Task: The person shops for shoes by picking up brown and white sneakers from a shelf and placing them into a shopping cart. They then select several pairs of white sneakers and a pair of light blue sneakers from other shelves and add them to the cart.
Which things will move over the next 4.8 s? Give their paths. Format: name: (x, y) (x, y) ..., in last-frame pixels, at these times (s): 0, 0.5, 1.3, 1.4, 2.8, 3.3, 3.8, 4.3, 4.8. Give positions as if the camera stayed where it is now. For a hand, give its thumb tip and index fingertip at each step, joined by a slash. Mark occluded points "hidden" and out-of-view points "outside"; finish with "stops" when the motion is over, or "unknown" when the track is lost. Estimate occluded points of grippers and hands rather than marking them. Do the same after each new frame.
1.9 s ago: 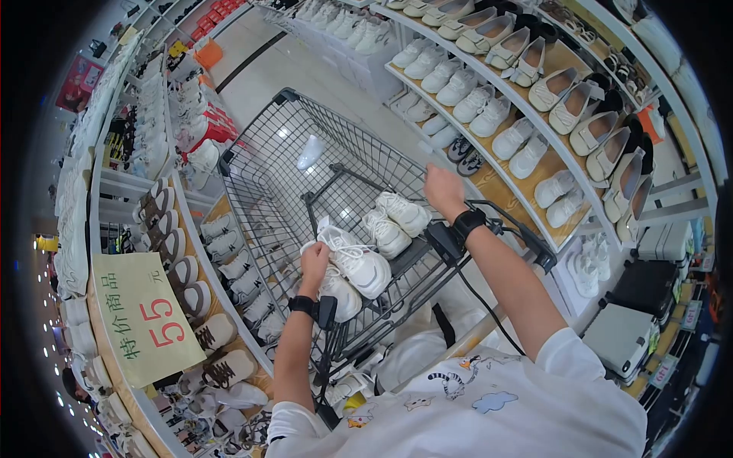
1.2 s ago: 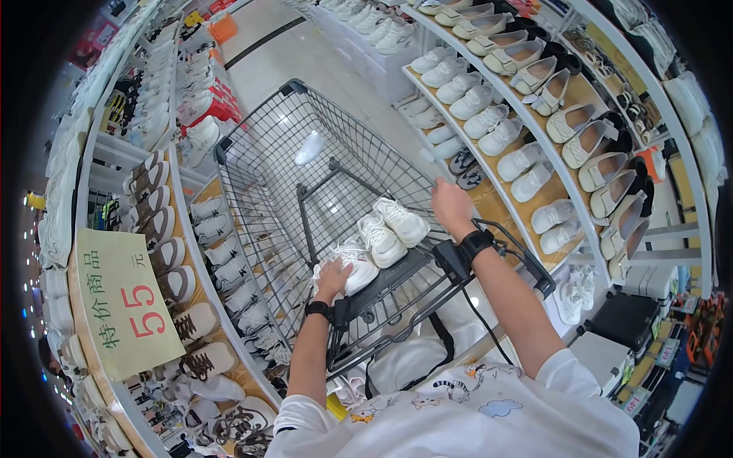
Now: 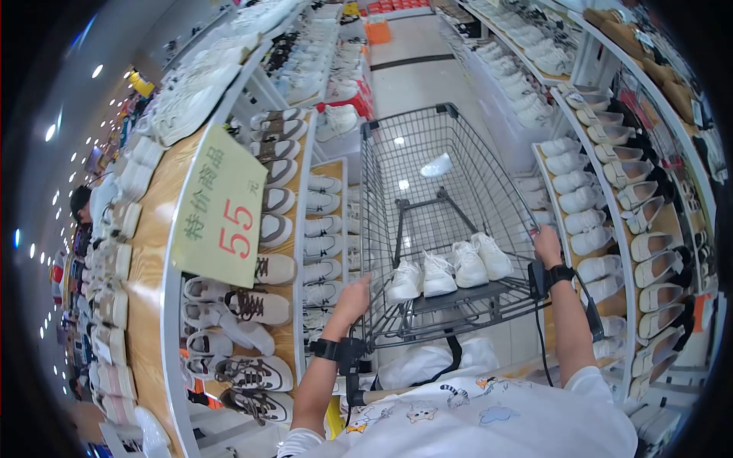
gray wire shopping cart: (441, 229) (444, 184) (438, 133) (439, 129) (434, 117) stops
left hand: (366, 291)/(370, 277) (373, 234)/(378, 225) (386, 168)/(386, 169) (390, 160)/(390, 162) (388, 142)/(386, 144) stops
right hand: (536, 232)/(538, 231) (532, 192)/(532, 191) (516, 138)/(519, 141) (515, 132)/(518, 134) (509, 119)/(511, 121) stops

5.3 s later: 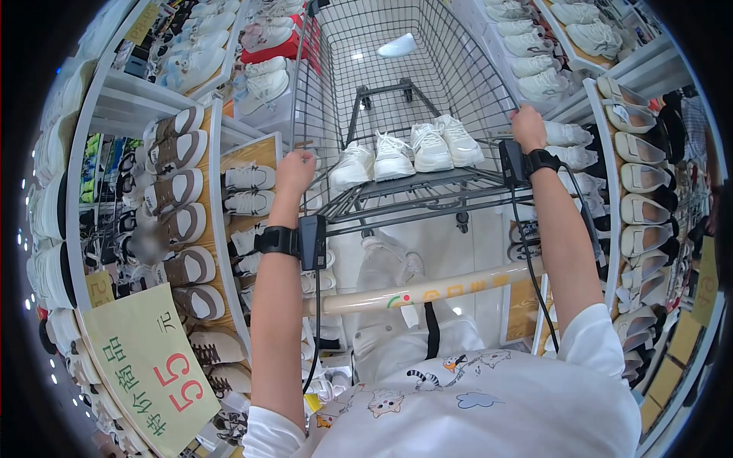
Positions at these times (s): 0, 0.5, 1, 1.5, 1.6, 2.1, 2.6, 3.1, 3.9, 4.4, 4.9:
gray wire shopping cart: (395, 112) (394, 106) (391, 104) (386, 103) (384, 104) (382, 100) (376, 94) (375, 92) (360, 76) (355, 60) (351, 53)
left hand: (312, 159)/(309, 158) (309, 161)/(307, 159) (308, 159)/(305, 157) (307, 159)/(304, 157) (307, 159)/(304, 157) (304, 155)/(299, 153) (302, 150)/(297, 148) (296, 144)/(292, 142) (286, 127)/(283, 126) (283, 112)/(279, 111) (277, 110)/(274, 108)

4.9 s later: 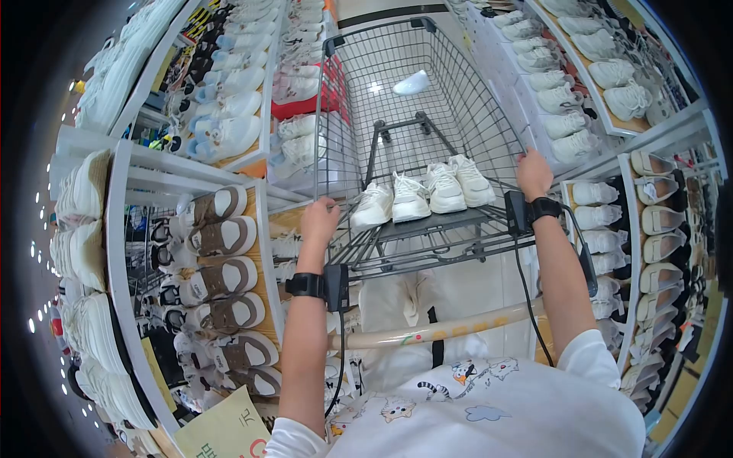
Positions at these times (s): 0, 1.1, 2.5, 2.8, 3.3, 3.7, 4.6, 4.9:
gray wire shopping cart: (412, 149) (383, 154) (392, 158) (390, 165) (384, 168) (387, 164) (390, 157) (394, 158)
left hand: (335, 207)/(330, 203) (322, 218)/(314, 209) (66, 342)/(66, 342) (70, 343)/(74, 352) stops
right hand: (522, 155)/(527, 154) (512, 161)/(516, 158) (510, 162)/(514, 160) (508, 157)/(515, 154) (510, 161)/(515, 160) stops

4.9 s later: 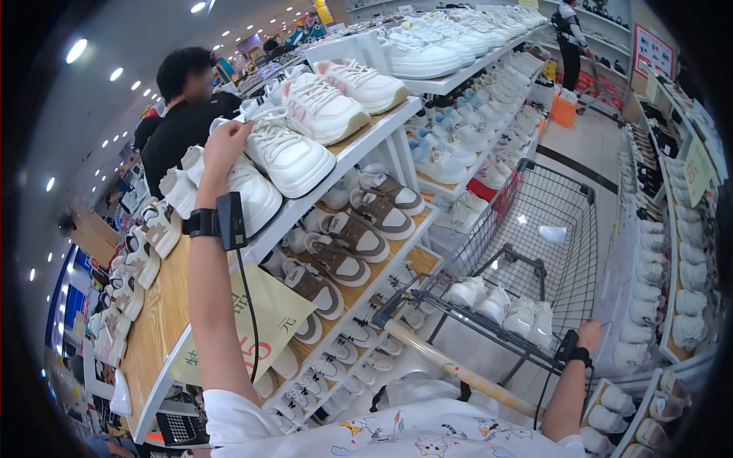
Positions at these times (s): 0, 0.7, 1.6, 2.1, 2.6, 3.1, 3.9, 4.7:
gray wire shopping cart: (525, 269) (531, 271) (532, 272) (548, 270) (544, 262) (536, 265) (524, 271) (523, 275)
pair of white sneakers with black trim: (268, 169) (259, 162) (535, 243) (546, 299) (532, 303) stops
left hand: (251, 123)/(241, 135) (227, 101)/(225, 116) (596, 188)/(576, 193) (583, 274)/(570, 277) (553, 312)/(551, 297) (539, 315)/(548, 299) (387, 46)/(379, 30) (344, 64)/(329, 68)
right hand: (586, 323)/(589, 325) (588, 322)/(588, 325) (584, 328)/(585, 330) (584, 337)/(584, 338) (583, 337)/(585, 340) stops

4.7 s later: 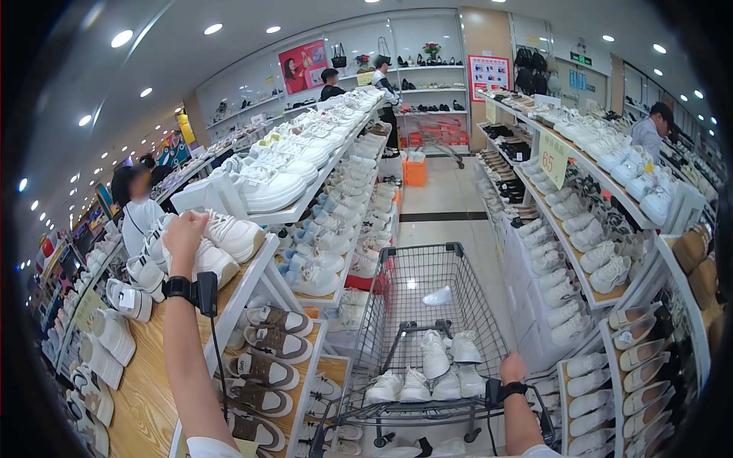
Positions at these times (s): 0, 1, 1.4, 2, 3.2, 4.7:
gray wire shopping cart: (426, 341) (430, 339) (432, 339) (437, 334) (431, 311) (442, 240)
pair of white and pink sneakers: (218, 246) (223, 240) (366, 298) (413, 360) (429, 200) (429, 200)
left hand: (205, 216)/(194, 222) (189, 200)/(180, 216) (334, 215)/(327, 242) (422, 332)/(414, 337) (367, 330)/(360, 320) (396, 249)/(392, 250)
right hand: (505, 359)/(510, 356) (507, 357)/(509, 356) (507, 356)/(508, 356) (508, 357)/(512, 356) (494, 327)/(490, 325) (492, 253)/(491, 249)

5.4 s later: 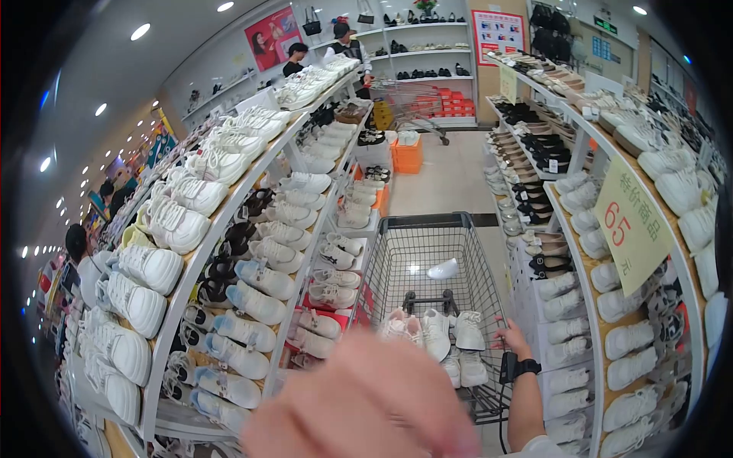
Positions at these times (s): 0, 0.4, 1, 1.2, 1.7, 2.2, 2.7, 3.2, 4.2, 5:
gray wire shopping cart: (433, 309) (431, 288) (428, 262) (426, 256) (411, 249) (413, 250) (413, 249) (429, 258) stops

